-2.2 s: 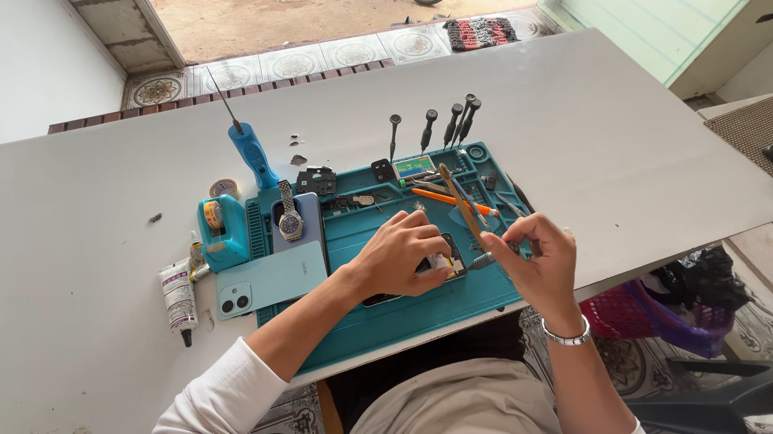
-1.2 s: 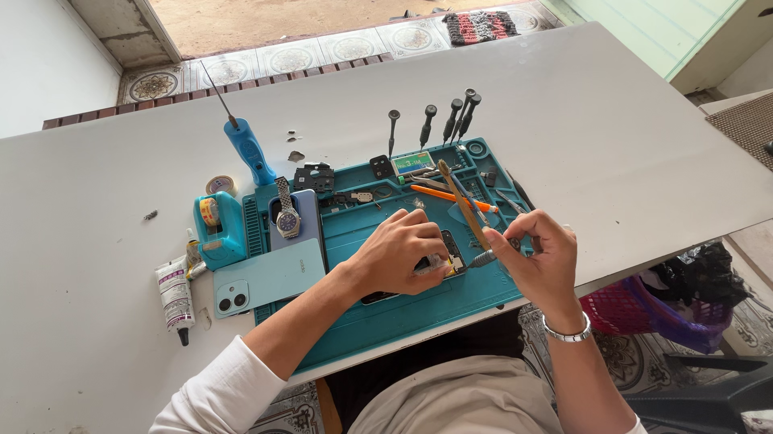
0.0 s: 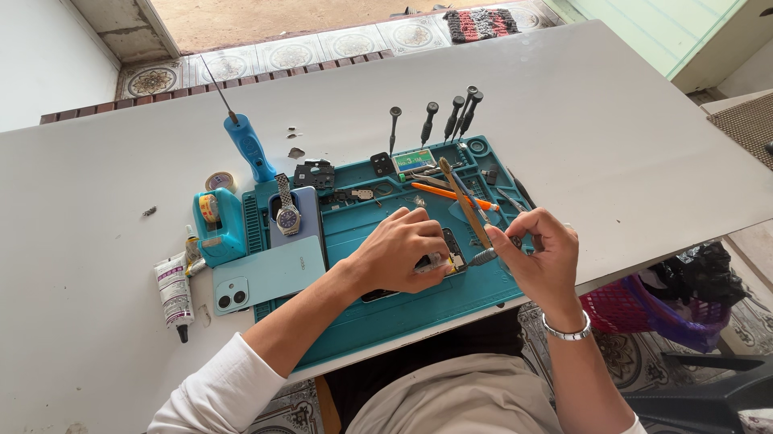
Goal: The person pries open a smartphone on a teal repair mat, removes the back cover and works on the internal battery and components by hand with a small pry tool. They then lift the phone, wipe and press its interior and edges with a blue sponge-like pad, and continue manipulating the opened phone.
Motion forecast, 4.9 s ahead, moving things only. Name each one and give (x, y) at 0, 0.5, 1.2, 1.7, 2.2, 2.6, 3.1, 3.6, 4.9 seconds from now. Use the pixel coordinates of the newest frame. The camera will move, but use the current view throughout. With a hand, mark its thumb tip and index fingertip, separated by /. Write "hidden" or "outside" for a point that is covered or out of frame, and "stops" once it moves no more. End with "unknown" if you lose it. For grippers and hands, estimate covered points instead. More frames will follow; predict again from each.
dark gray precision screwdriver: (489, 254) (489, 255) (494, 253) (493, 256) (493, 255) (499, 252) (504, 252) (518, 251) (485, 231)
left hand: (449, 270)/(441, 263) (448, 270)/(442, 263) (452, 273)/(452, 260) (454, 283)/(453, 263) (456, 283)/(452, 268) (457, 273)/(456, 268) (450, 267)/(443, 268) (453, 267)/(446, 267) (386, 209)/(389, 209)
right hand: (490, 230)/(509, 237) (491, 230)/(510, 237) (497, 228)/(517, 234) (496, 232)/(514, 237) (496, 230)/(514, 237) (505, 227)/(524, 233) (512, 225)/(529, 232) (525, 225)/(543, 232) (472, 235)/(493, 211)

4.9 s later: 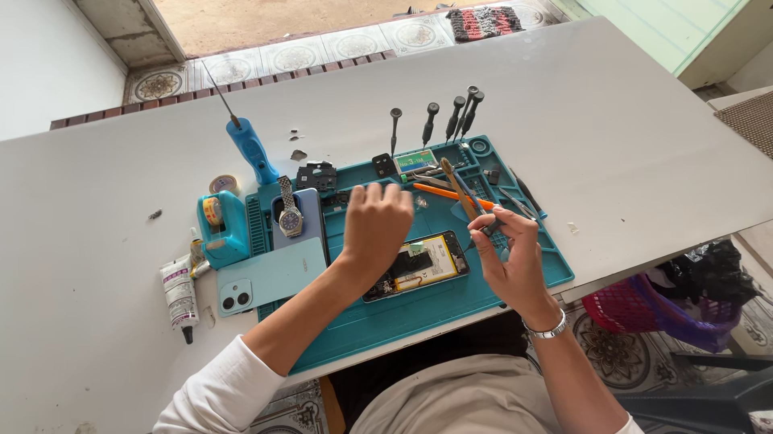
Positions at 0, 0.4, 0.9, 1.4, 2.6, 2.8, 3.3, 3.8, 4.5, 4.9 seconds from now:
dark gray precision screwdriver: (488, 231) (478, 236) (471, 235) (476, 235) (486, 228) (485, 229) (485, 231) (474, 239) (477, 237) (468, 238)
left hand: (389, 209)/(392, 210) (456, 237)/(454, 234) (457, 236)/(468, 209) (460, 251)/(469, 220) (458, 254)/(450, 232) (460, 248)/(453, 240) (410, 222)/(404, 215) (415, 220)/(403, 216) (415, 219)/(404, 215) (456, 253)/(468, 210)
right hand: (475, 235)/(496, 211) (469, 237)/(492, 217) (463, 239)/(471, 214) (476, 225)/(481, 207) (491, 223)/(502, 207) (496, 222)/(507, 209) (477, 231)/(486, 211) (471, 239)/(484, 212) (472, 238)/(485, 210) (459, 238)/(471, 210)

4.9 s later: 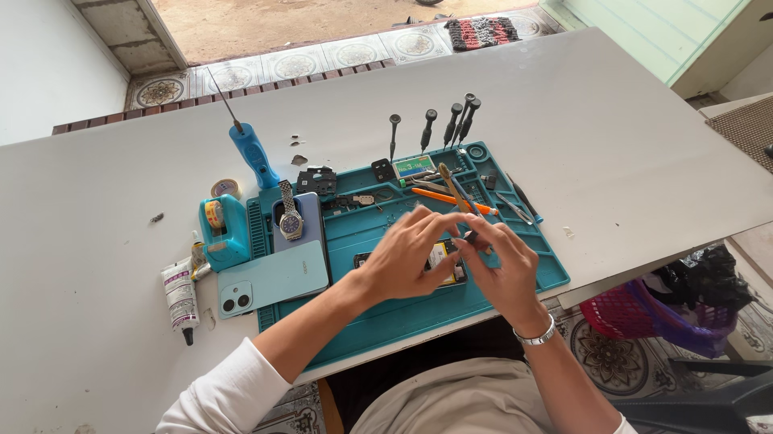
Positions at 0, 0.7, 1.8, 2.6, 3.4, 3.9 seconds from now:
dark gray precision screwdriver: (466, 242) (469, 242) (472, 243) (477, 240) (477, 222) (474, 223)
left hand: (454, 257)/(466, 215) (461, 251)/(459, 247) (447, 230)/(443, 219) (456, 276)/(449, 257) (408, 223)/(400, 221) (412, 213)/(406, 206)
right hand: (457, 243)/(469, 214) (467, 235)/(472, 218) (468, 237)/(481, 223) (484, 231)/(496, 218) (468, 230)/(485, 199) (470, 229)/(485, 197)

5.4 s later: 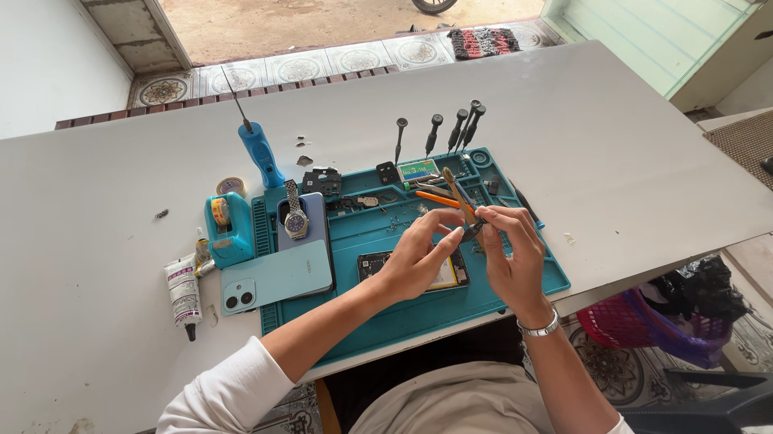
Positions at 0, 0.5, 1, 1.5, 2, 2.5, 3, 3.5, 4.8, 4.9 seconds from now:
left hand: (453, 236)/(461, 226) (443, 218)/(453, 229) (462, 265)/(451, 238) (459, 265)/(446, 240) (459, 266)/(446, 242) (462, 244)/(450, 253) (446, 228)/(456, 211) (449, 231)/(447, 229) (410, 218)/(404, 216) (411, 219)/(403, 216)
right hand: (482, 225)/(481, 210) (479, 225)/(481, 204) (493, 220)/(496, 206) (487, 223)/(490, 211) (485, 225)/(489, 212) (478, 218)/(487, 205) (466, 228)/(480, 220) (480, 221)/(495, 215) (476, 224)/(488, 220) (477, 224)/(488, 220)

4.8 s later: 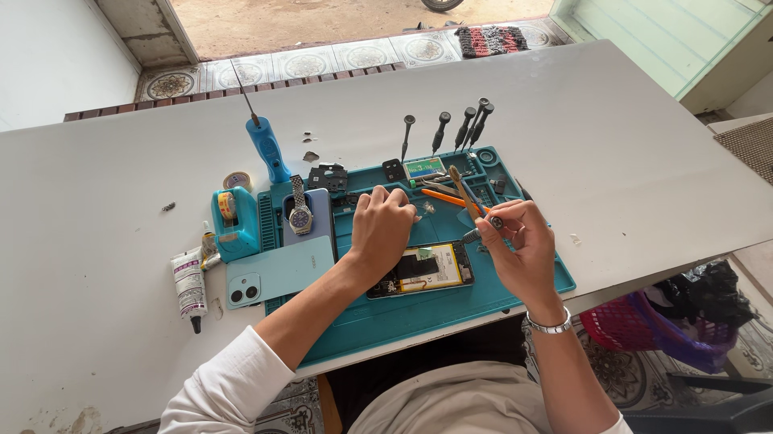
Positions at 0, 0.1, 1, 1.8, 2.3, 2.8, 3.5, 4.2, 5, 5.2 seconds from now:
left hand: (415, 216)/(408, 214) (415, 217)/(407, 214) (465, 249)/(464, 230) (463, 240)/(460, 235) (461, 233)/(459, 234) (459, 238)/(455, 193) (467, 254)/(470, 230) (463, 239)/(461, 237) (469, 247)/(470, 232) (467, 243)/(466, 226)
right hand: (481, 223)/(493, 219) (482, 223)/(493, 220) (475, 226)/(483, 217) (469, 220)/(468, 198) (465, 227)/(468, 212) (473, 219)/(476, 203) (474, 222)/(475, 209) (470, 230)/(482, 208) (484, 222)/(476, 214) (471, 224)/(467, 208)

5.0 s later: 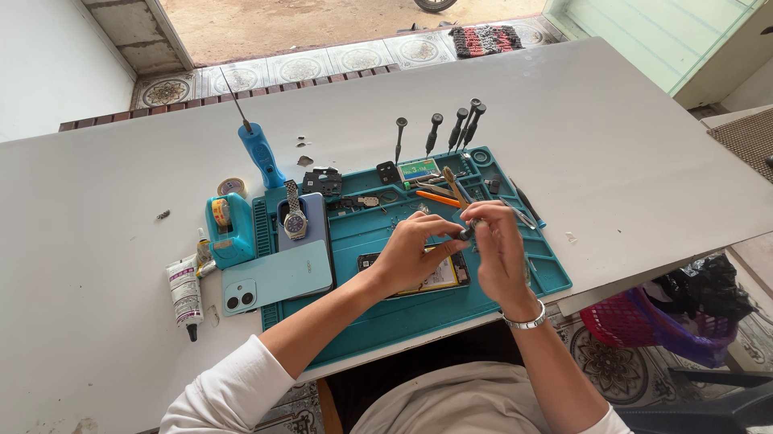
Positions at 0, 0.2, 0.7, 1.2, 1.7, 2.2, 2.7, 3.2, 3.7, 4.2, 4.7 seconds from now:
dark gray precision screwdriver: (465, 233) (463, 229) (465, 232) (466, 235) (483, 231) (490, 231) (490, 227) (486, 225) (473, 225) (466, 229) (464, 222)
left hand: (466, 248)/(467, 233) (464, 245)/(463, 227) (466, 248)/(469, 231) (465, 247)/(472, 231) (468, 252)/(466, 234) (464, 264)/(457, 251) (457, 252)/(452, 245) (418, 223)/(413, 222) (420, 221)/(413, 212) (464, 247)/(463, 216) (450, 220)/(452, 207)
right hand: (481, 223)/(472, 215) (468, 225)/(463, 210) (468, 227)/(469, 213) (467, 232)/(471, 216) (499, 222)/(503, 209) (508, 217)/(515, 205) (508, 214)/(518, 204) (491, 209)/(501, 201) (479, 216)/(489, 203) (465, 217)/(472, 200) (466, 211)/(470, 199)

